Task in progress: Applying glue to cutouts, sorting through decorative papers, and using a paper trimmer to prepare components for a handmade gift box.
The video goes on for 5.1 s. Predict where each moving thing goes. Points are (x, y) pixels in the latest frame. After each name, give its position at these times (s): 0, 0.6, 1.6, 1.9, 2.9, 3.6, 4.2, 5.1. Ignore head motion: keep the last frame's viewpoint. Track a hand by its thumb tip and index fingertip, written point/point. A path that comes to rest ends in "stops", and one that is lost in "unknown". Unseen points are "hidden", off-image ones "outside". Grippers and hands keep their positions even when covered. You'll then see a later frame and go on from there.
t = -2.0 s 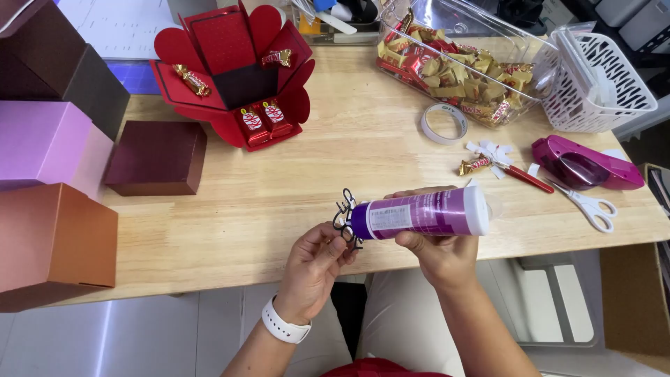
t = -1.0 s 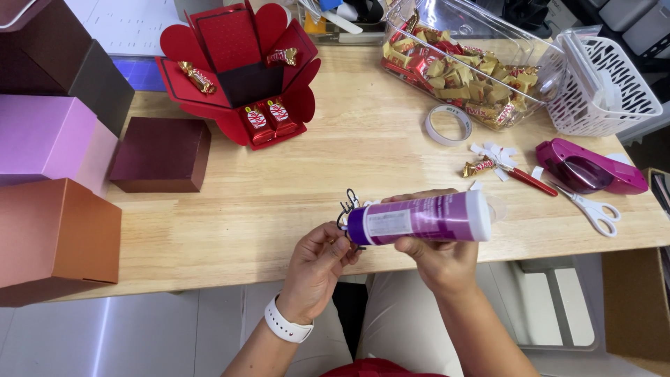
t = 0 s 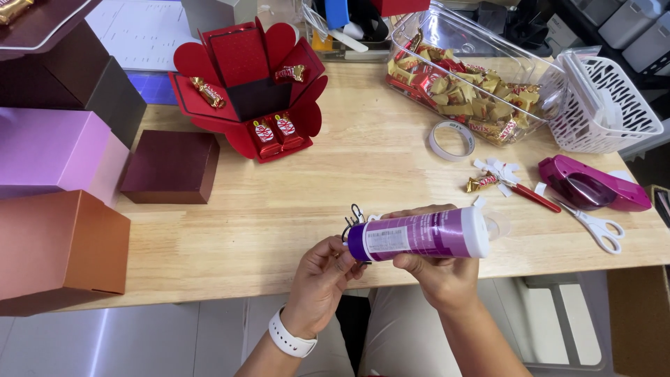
purple glue bottle: (417, 236) (422, 233) (427, 219) (426, 212) (440, 226) (426, 227) (426, 234) (437, 239)
right hand: (396, 262)/(411, 218) (400, 258)/(415, 216) (405, 239)/(423, 207) (406, 229)/(433, 200) (422, 249)/(439, 211) (406, 251)/(421, 214) (408, 258)/(422, 217) (420, 265)/(432, 222)

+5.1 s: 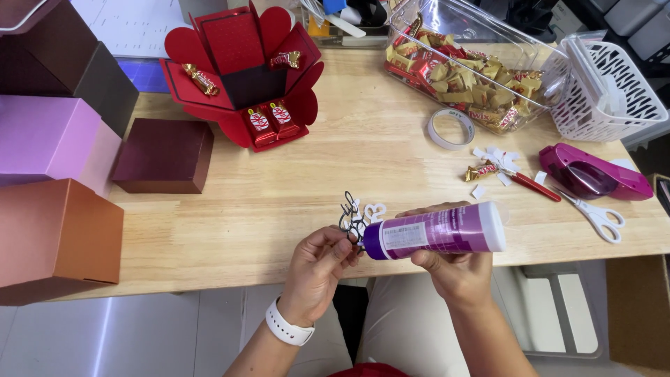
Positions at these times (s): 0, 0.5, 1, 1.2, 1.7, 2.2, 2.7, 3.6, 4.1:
purple glue bottle: (432, 231) (428, 234) (424, 235) (424, 237) (441, 231) (432, 232) (434, 230) (430, 239) (426, 251)
right hand: (415, 258)/(428, 214) (408, 260)/(420, 216) (405, 260)/(426, 216) (404, 264)/(420, 219) (424, 255)/(439, 212) (412, 255)/(425, 218) (416, 250)/(437, 214) (410, 265)/(425, 221) (404, 277)/(415, 231)

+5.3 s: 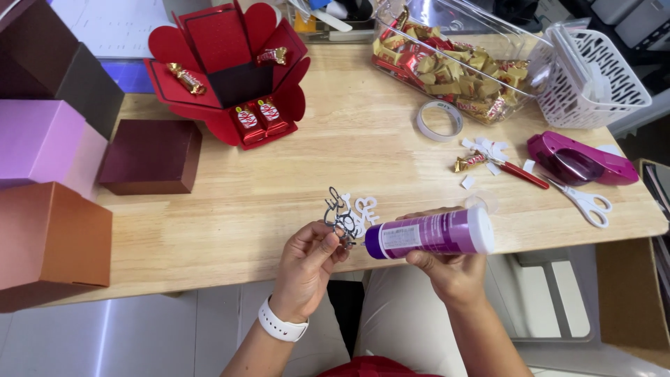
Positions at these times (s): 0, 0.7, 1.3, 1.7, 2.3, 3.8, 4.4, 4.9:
purple glue bottle: (429, 234) (537, 180) (427, 136) (404, 119) stops
black I LOVE YOU cutout: (339, 218) (340, 217) (331, 215) (327, 191) (361, 198) (382, 218) (359, 224) (357, 226)
red tweezers: (519, 172) (519, 172) (519, 172) (519, 172) (511, 187) (434, 217) (407, 217) (403, 216)
clear glue bottle cap: (478, 204) (478, 204) (406, 170) (381, 158) stops
left hand: (335, 237)/(333, 237) (334, 236)/(334, 232) (330, 242)/(329, 241) (329, 211)/(329, 213) (336, 228)/(349, 229) (333, 257)/(330, 256) (328, 250)/(323, 244) (327, 241)/(328, 238)
right hand: (409, 256)/(423, 219) (516, 184)/(544, 176) (409, 154)/(433, 123) (467, 144)/(481, 119) (505, 193)/(502, 178) (431, 218)/(426, 219) (404, 217)/(402, 225) (402, 218)/(398, 223)

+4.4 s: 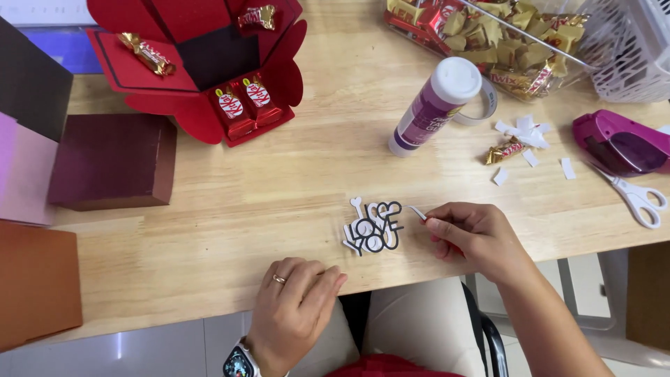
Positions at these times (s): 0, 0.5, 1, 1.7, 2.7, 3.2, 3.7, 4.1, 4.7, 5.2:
red tweezers: (432, 222) (425, 215) (424, 214) stops
left hand: (342, 276)/(336, 270) (342, 265)/(342, 260) (363, 277)/(352, 251) (366, 279)/(355, 248) (366, 281)/(354, 248) (366, 278)/(355, 246) (365, 278)/(358, 246) (366, 277)/(358, 244) (366, 276)/(358, 241) (373, 286)/(365, 242)
right hand: (429, 222)/(426, 231) (426, 222)/(420, 227) stops

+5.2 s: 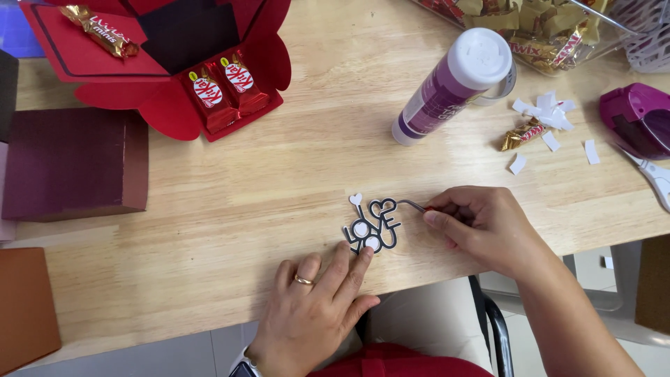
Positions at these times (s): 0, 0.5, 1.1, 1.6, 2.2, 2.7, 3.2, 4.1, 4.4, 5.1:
black I LOVE YOU cutout: (371, 226) (372, 226) (371, 225) (371, 225) (371, 225) (371, 225) (371, 225) (371, 225) (372, 229) (367, 247)
white I LOVE YOU backing cutout: (367, 225) (367, 225) (367, 225) (367, 225) (367, 225) (367, 225) (367, 225) (367, 225) (369, 230) (364, 249)
red tweezers: (430, 210) (471, 179) (476, 175) stops
left hand: (379, 296)/(369, 248) (379, 298)/(369, 248) (374, 298)/(345, 278) (316, 282)/(338, 262) (368, 291)/(358, 242) (369, 290)/(357, 242) (369, 292)/(357, 243) (378, 276)/(357, 223) (377, 276)/(360, 225) (356, 265)/(325, 222)
right hand: (428, 216)/(426, 221) (459, 184)/(456, 169) (403, 255)/(386, 254) (371, 271)/(359, 258) (380, 272)/(369, 259) (389, 253)/(364, 232) (390, 255)/(364, 234) (391, 249)/(393, 190) (392, 229)/(380, 183) (379, 245)/(373, 189)

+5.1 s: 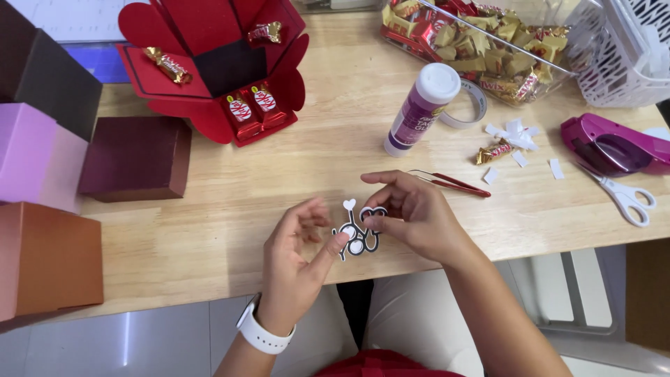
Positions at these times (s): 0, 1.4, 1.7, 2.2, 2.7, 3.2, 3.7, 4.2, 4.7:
black I LOVE YOU cutout: (358, 231) (368, 232) (367, 230) (365, 232) (373, 222) (369, 219) (371, 220) (367, 223) (363, 229)
white I LOVE YOU backing cutout: (355, 231) (364, 232) (364, 230) (362, 232) (370, 222) (366, 219) (367, 220) (363, 223) (359, 229)
left hand: (345, 235)/(323, 201) (366, 237)/(346, 205) (362, 232)/(340, 202) (352, 228)/(328, 201) (361, 238)/(337, 207) (359, 236)/(334, 209) (361, 238)/(338, 218) (349, 232)/(326, 202) (343, 231)/(321, 206)
right hand: (366, 224)/(363, 180) (384, 223)/(385, 175) (376, 235)/(376, 196) (367, 267)/(369, 202) (371, 245)/(372, 201) (387, 227)/(392, 199) (389, 228)/(388, 197) (384, 230)/(386, 203) (368, 236)/(366, 187)

